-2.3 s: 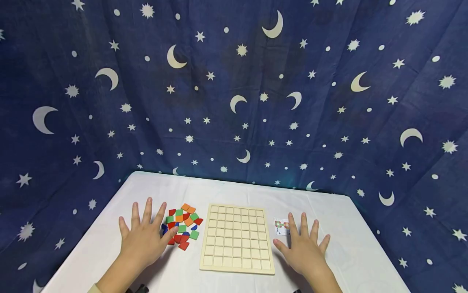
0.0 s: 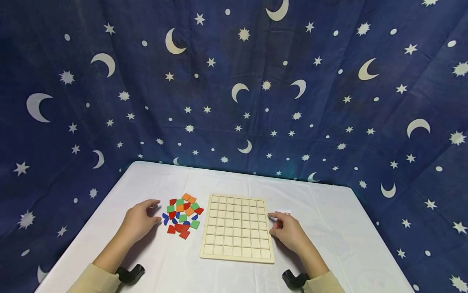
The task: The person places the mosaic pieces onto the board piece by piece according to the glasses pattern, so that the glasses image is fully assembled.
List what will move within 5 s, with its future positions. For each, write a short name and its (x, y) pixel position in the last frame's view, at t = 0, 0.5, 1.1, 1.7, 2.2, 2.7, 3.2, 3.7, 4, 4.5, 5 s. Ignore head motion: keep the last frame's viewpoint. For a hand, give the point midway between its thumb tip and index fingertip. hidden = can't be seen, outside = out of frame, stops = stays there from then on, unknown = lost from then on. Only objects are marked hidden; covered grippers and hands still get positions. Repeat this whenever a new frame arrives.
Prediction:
red quarter-circle tile: (173, 202) (173, 202) (173, 202) (172, 202) (173, 202) (174, 196) (195, 196) (211, 201) (215, 202) stops
left hand: (160, 212) (170, 206) (175, 204) (173, 205) (173, 205) (176, 198) (197, 198) (209, 202) (213, 202) (215, 206) (205, 198)

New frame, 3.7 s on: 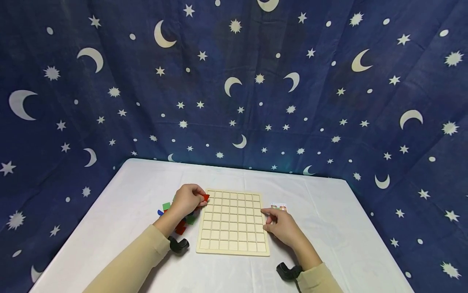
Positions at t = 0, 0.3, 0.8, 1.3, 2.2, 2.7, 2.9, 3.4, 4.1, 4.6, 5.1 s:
green square tile: (176, 198) (176, 198) (176, 198) (176, 198) (177, 198) (178, 197) (177, 197) (182, 195) (215, 198) (218, 200) (218, 201)
left hand: (204, 198) (208, 198) (210, 202) (200, 195) (176, 199) (175, 198) (175, 197) (181, 195) (214, 197) stops

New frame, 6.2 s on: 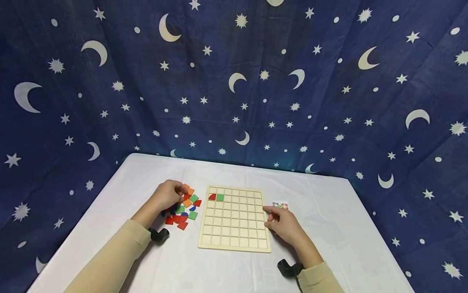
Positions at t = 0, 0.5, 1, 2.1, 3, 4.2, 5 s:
red quarter-circle tile: (186, 197) (187, 196) (189, 197) (197, 194) (219, 193) (228, 199) (228, 199)
left hand: (185, 198) (187, 199) (189, 199) (197, 194) (221, 194) (228, 198) (220, 195)

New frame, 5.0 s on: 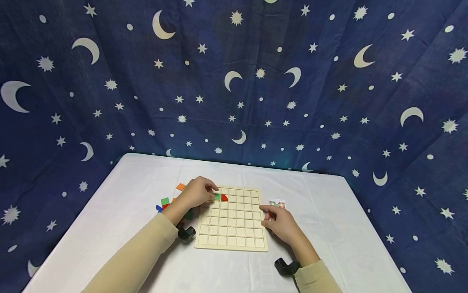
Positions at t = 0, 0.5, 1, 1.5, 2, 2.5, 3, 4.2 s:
green square tile: (192, 199) (192, 199) (192, 199) (197, 196) (208, 203) (209, 204) (208, 209) (208, 203)
left hand: (216, 195) (190, 195) (192, 201) (196, 196) (208, 202) (208, 206) (208, 210) (201, 202)

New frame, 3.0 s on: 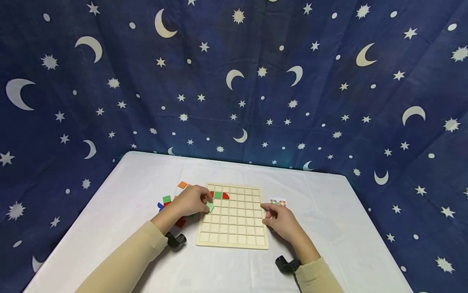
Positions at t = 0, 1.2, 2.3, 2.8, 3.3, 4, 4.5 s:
red quarter-circle tile: hidden hidden (175, 217) (177, 217) (200, 211) (208, 210) (209, 208)
left hand: (209, 208) (203, 200) (175, 219) (177, 216) (200, 209) (210, 211) (210, 209)

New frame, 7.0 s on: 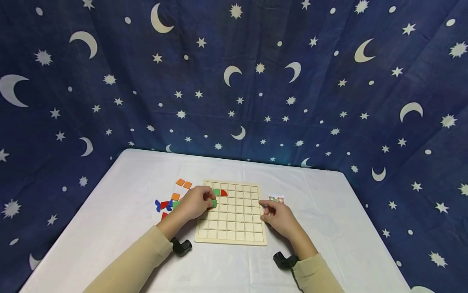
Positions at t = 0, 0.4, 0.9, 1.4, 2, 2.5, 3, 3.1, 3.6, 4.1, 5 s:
red quarter-circle tile: (164, 204) (164, 204) (164, 204) (164, 204) (164, 204) (166, 202) (193, 204) (201, 205) (220, 206) stops
left hand: (215, 203) (217, 207) (216, 209) (194, 203) (165, 207) (166, 205) (194, 208) (201, 209) (221, 209) (225, 209) (201, 206)

